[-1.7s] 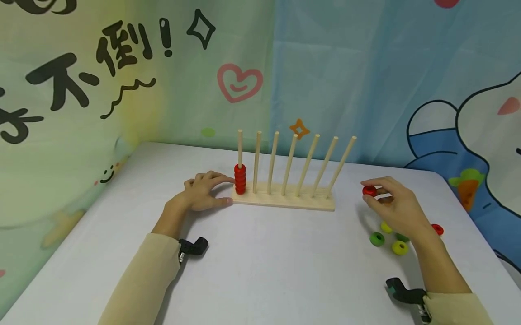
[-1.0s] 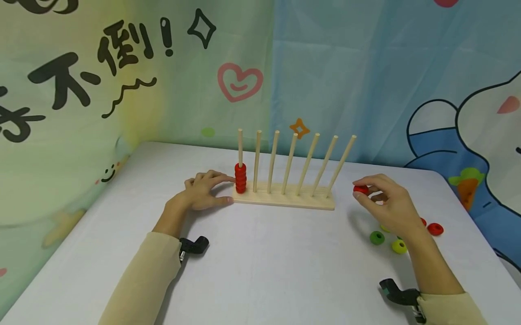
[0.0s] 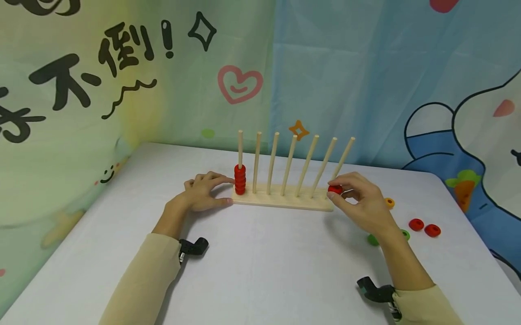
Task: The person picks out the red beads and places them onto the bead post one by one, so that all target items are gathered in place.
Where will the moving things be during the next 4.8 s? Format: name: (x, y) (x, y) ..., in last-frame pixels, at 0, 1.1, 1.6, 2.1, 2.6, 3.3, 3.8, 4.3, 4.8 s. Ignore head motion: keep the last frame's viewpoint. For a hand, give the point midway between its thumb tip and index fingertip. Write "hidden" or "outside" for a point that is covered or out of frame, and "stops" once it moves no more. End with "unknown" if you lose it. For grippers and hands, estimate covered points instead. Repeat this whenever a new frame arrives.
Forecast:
red wooden bead: (335, 190) (305, 187) (290, 180) (282, 176) (269, 173) (255, 159) (244, 147) (239, 135) (241, 131)
right hand: (334, 191) (306, 189) (292, 183) (284, 178) (272, 174) (258, 161) (250, 148) (244, 138) (243, 135)

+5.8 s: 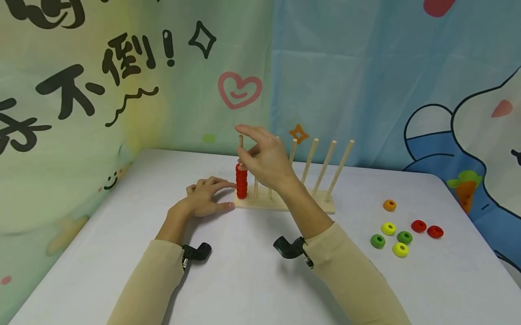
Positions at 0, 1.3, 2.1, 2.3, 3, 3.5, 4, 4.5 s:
right hand: (243, 140) (285, 160) (311, 179) (320, 180) (350, 186) (370, 191) (390, 196) (402, 200)

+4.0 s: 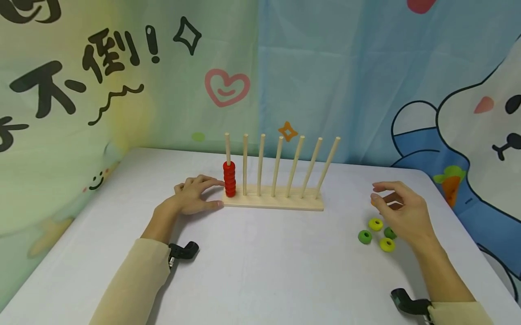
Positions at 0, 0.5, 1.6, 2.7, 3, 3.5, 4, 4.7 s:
red wooden bead: (403, 221) (403, 221) (403, 221) (401, 219) (401, 214) (398, 206) (385, 197) (367, 189)
right hand: (376, 191) (388, 195) (402, 214) (400, 216) (397, 212) (392, 204) (384, 195) (365, 188)

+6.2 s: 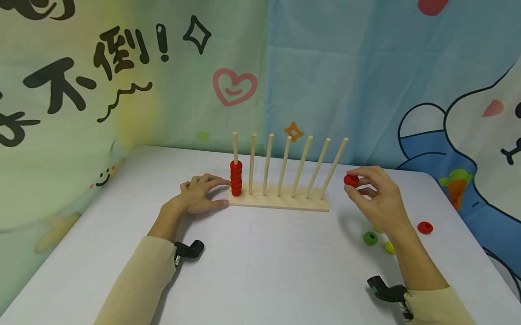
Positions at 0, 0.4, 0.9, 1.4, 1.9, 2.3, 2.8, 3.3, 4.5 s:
red wooden bead: (352, 181) (341, 178) (328, 175) (313, 171) (297, 164) (279, 162) (265, 158) (248, 148) (236, 131)
right hand: (350, 180) (340, 177) (329, 175) (314, 172) (297, 168) (281, 164) (269, 161) (253, 151) (240, 134)

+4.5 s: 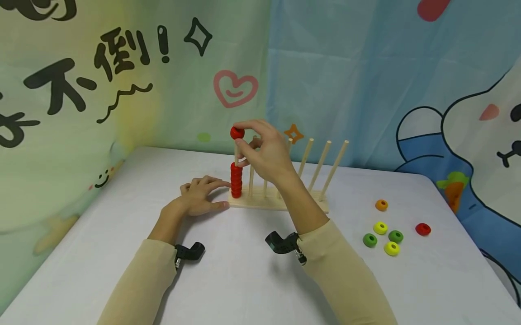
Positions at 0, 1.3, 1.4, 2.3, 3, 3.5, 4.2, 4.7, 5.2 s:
red wooden bead: (237, 133) (236, 160) stops
right hand: (241, 136) (253, 162) (259, 164) (285, 180) (307, 189) (325, 194) (344, 198) (355, 201) (373, 205)

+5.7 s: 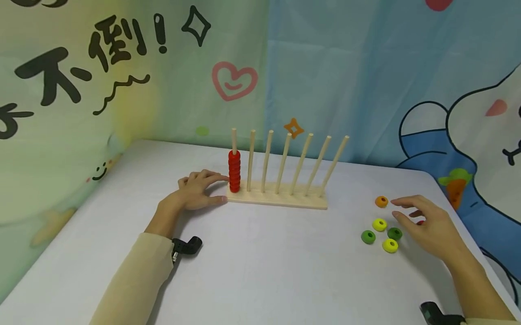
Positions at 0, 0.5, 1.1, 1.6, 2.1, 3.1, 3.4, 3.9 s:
red wooden bead: (422, 224) (422, 224) (422, 224) (423, 233) (421, 230) (402, 208) (399, 202) (379, 195)
right hand: (395, 207) (415, 214) (416, 224) (420, 234) (418, 229) (397, 208) (393, 202) (374, 195)

